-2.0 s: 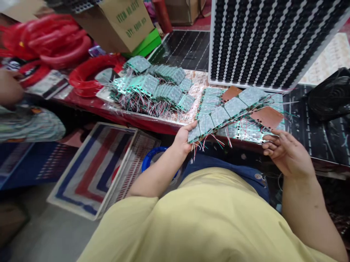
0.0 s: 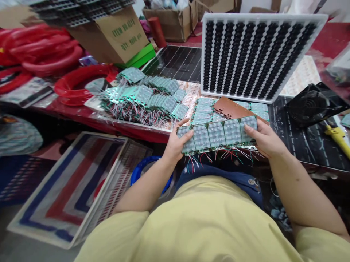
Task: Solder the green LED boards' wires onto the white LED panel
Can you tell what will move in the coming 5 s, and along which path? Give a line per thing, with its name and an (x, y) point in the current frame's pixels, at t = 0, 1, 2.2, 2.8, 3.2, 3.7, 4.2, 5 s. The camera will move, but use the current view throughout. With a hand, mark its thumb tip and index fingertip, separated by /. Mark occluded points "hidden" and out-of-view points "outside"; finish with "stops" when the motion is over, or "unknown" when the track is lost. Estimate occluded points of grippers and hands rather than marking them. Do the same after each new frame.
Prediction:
strip of green LED boards: (218, 134) (220, 140) (219, 135) (226, 134) (234, 135) (233, 130) (247, 128) (224, 118)
left hand: (195, 131)/(188, 121) (203, 146)/(198, 147) (209, 137)/(206, 138) (219, 135)/(217, 134) (223, 130)/(220, 128) (229, 133)/(226, 131) (211, 118)/(208, 114) (231, 129)/(223, 106)
right hand: (244, 125)/(241, 123) (262, 123)/(271, 129) (249, 124)/(256, 126) (231, 130)/(241, 129) (243, 127)/(243, 123) (229, 133)/(236, 130) unknown

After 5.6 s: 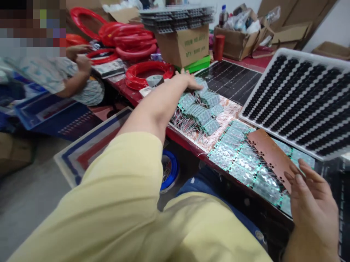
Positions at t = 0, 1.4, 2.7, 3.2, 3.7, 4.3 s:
brown-backed strip of LED boards: (273, 156) (288, 169) (259, 174) (259, 179) (258, 184) (257, 190)
left hand: (202, 89)/(193, 75) (302, 219)/(304, 176) (224, 157)/(222, 146) unknown
right hand: (294, 174)/(298, 168) (289, 163)/(291, 159) (299, 185)/(301, 184) unknown

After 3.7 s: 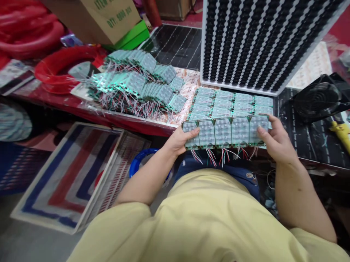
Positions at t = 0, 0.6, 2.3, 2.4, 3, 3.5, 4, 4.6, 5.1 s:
brown-backed strip of LED boards: (227, 132) (225, 135) (225, 131) (224, 131) (228, 125) (224, 127) (227, 119) (161, 39) (185, 78)
left hand: (203, 130)/(202, 124) (212, 136)/(206, 132) (221, 128)/(216, 126) (222, 129)/(218, 127) (221, 123)/(219, 117) (231, 116)/(226, 117) (238, 137)/(227, 106) (167, 37)/(157, 29) (191, 83)/(183, 69)

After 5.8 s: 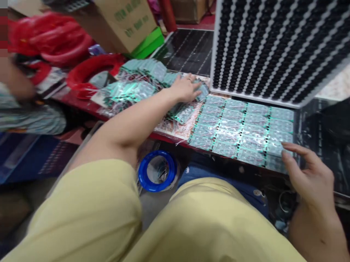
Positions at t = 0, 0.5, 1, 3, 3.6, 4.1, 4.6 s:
sheet of green LED boards: (243, 132) (243, 133) (246, 149) (213, 182) (220, 165) (221, 152) (217, 161)
stack of green LED board strips: hidden hidden hidden hidden (262, 145) (265, 131) (256, 134)
left hand: (203, 93)/(203, 83) (214, 157)/(226, 142) (206, 149)/(220, 144) (208, 186)/(205, 182) (208, 179)/(206, 178) (216, 165)/(214, 161) (217, 164)/(212, 165)
right hand: (282, 155)/(283, 147) (269, 171)/(269, 154) (289, 182)/(302, 166) unknown

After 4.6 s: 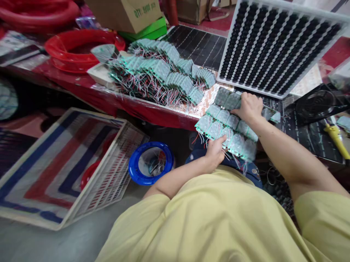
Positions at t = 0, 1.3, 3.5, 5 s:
sheet of green LED boards: (227, 132) (227, 130) (233, 117) (249, 118)
left hand: (229, 134)/(225, 134) (223, 136)/(221, 135) (228, 115)/(234, 118) (226, 111)/(219, 91)

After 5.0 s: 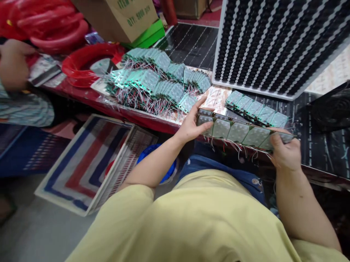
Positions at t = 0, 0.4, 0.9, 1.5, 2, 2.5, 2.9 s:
sheet of green LED boards: (241, 132) (238, 130) (238, 135) (236, 128) (230, 135) (225, 136) (230, 143)
left hand: (210, 126)/(207, 101) (212, 123)/(209, 116) (213, 132)/(209, 127) (209, 126)/(215, 118) (210, 134)/(205, 136) (209, 136)/(204, 137) (215, 146)/(210, 146)
right hand: (268, 134)/(265, 131) (260, 137)/(261, 129) (256, 143)/(259, 134) (267, 122)/(265, 129) (258, 125)/(258, 131) unknown

